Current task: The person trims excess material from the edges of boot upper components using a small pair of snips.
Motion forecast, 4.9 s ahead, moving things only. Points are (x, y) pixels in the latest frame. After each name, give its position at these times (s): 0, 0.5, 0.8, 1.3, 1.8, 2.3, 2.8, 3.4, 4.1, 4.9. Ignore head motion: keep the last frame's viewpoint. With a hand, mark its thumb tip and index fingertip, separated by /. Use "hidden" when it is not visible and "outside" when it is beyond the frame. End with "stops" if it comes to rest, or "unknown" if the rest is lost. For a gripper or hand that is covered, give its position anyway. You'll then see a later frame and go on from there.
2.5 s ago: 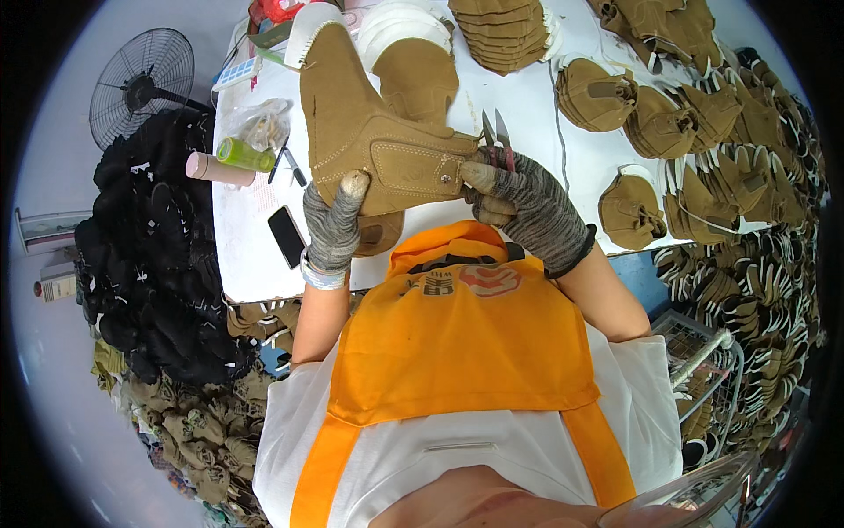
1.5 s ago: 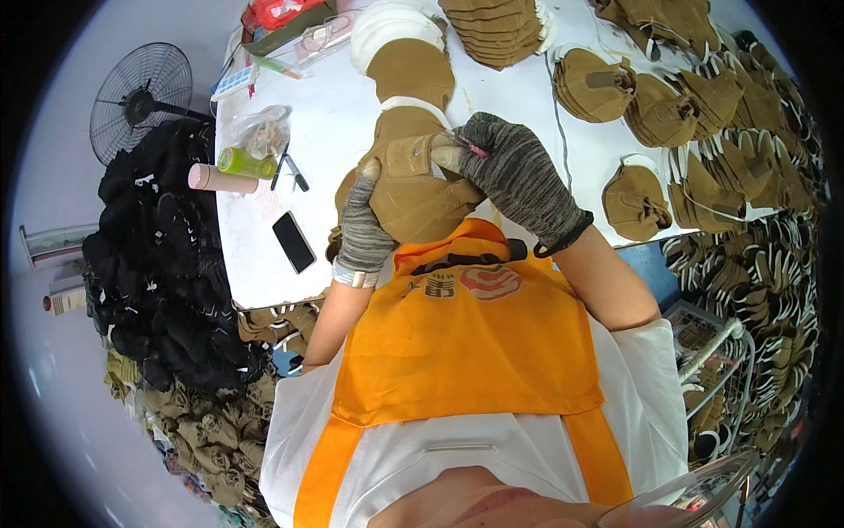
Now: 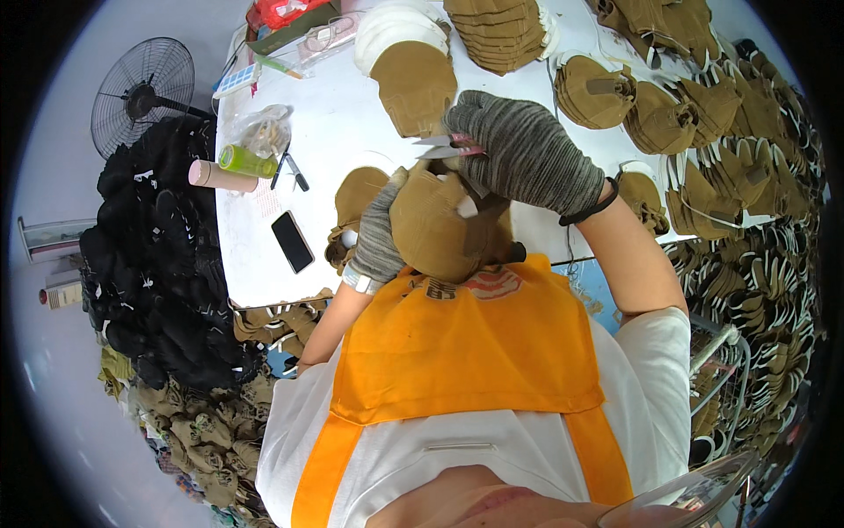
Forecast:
tan suede boot upper: (446, 222) (360, 150) (359, 140) (363, 141) (405, 191) (441, 222) (455, 221) (453, 223) (455, 222) (461, 224)
small pink-handled snips: (448, 147) (492, 139) (490, 130) (490, 133) (531, 115) (425, 140) (464, 114) (446, 128) (423, 142) (423, 152)
left hand: (403, 182)/(432, 164) (349, 188)/(346, 154) (346, 182)/(341, 148) (351, 184)/(346, 149) (343, 161)/(380, 147) (427, 200)/(431, 169) (437, 200)/(443, 168) (425, 206)/(436, 176) (426, 209)/(436, 180) (441, 213)/(446, 185)
right hand: (461, 148)/(458, 126) (471, 148)/(468, 159) (461, 151)/(457, 172) (458, 162)/(449, 169) (480, 138)/(473, 107) (443, 145)/(434, 120) (455, 133)/(443, 110) (474, 124)/(459, 107) (461, 125)/(437, 119) (450, 130)/(433, 127)

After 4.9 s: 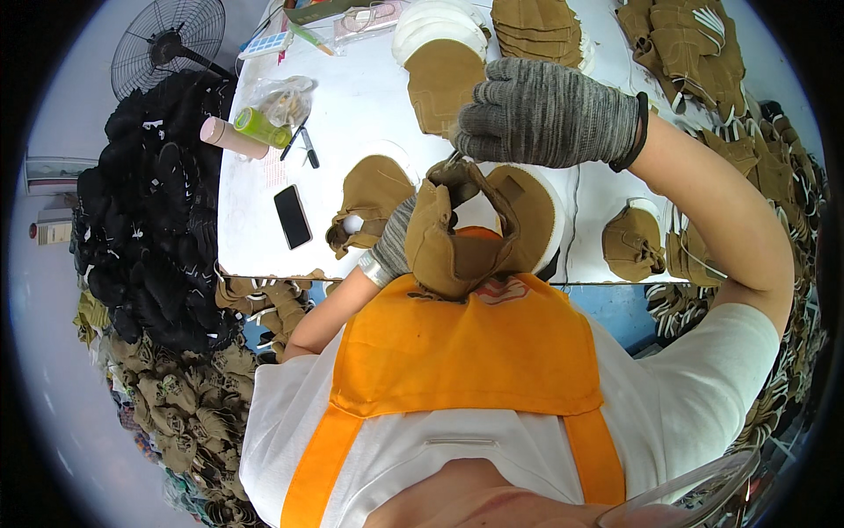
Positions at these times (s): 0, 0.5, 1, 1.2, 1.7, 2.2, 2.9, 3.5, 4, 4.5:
tan suede boot upper: (472, 230) (472, 224) (475, 225) (475, 226) (477, 227) (475, 226) (463, 211) (427, 146) (398, 119) (478, 174)
small pink-handled snips: (456, 153) (454, 149) (450, 148) (451, 149) (437, 129) (444, 91) (475, 72) (602, 208) (551, 188) (686, 161)
left hand: (455, 215)/(464, 188) (454, 214)/(460, 185) (458, 218)/(459, 188) (460, 220)/(459, 188) (452, 223)/(449, 190) (454, 224)/(450, 189) (442, 197)/(432, 165) (410, 164)/(412, 134) (373, 146)/(382, 112) (396, 177)/(422, 168)
right hand: (488, 138)/(471, 131) (487, 128)/(470, 125) (478, 123)/(468, 121) (484, 124)/(475, 123) (466, 153)/(436, 110) (454, 104)/(457, 99) (508, 93)/(489, 64) (608, 199)/(549, 184) (582, 186)/(525, 196) (701, 175)/(663, 153)

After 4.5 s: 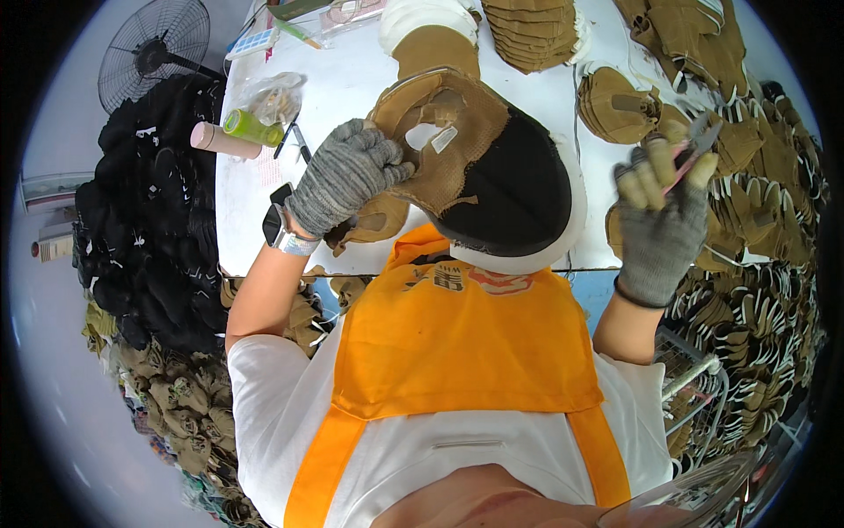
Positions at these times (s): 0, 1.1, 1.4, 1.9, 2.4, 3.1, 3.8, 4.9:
tan suede boot upper: (472, 165) (506, 169) (501, 167) (502, 168) (496, 154) (451, 104) (457, 122) (383, 102)
small pink-handled snips: (694, 149) (465, 184) (464, 181) (469, 179) (658, 142) (597, 168) (550, 145) (539, 142)
left hand: (386, 173)/(412, 161) (414, 222)/(435, 211) (424, 228)/(444, 215) (421, 221)/(442, 209) (402, 186)/(431, 175) (408, 153)/(412, 115) (390, 149)/(421, 136) (337, 159)/(368, 122)
right hand: (709, 164)/(668, 140) (487, 189)/(470, 208) (483, 191)/(474, 215) (485, 191)/(465, 197) (680, 146)/(648, 143) (613, 147)/(599, 157) (538, 143)/(532, 149) (498, 164)/(499, 152)

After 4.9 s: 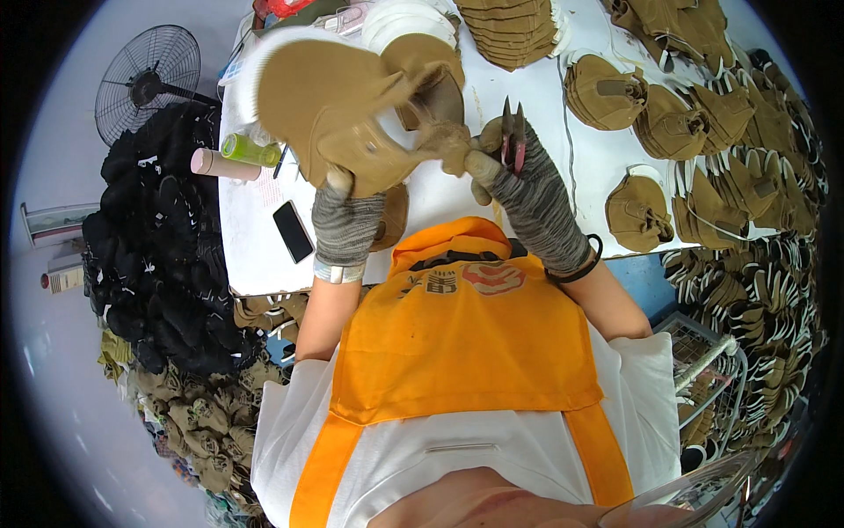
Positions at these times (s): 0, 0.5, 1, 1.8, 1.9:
tan suede boot upper: (359, 116) (396, 125) (409, 130) (355, 211) (345, 217)
left hand: (322, 174)/(351, 136) (337, 154)/(371, 125) (350, 153)/(391, 129) (312, 249)/(327, 222) (302, 257)/(316, 228)
right hand: (472, 161)/(474, 150) (458, 167)/(470, 152) (464, 160)/(480, 150) (429, 183)/(422, 188) (415, 196)/(410, 197)

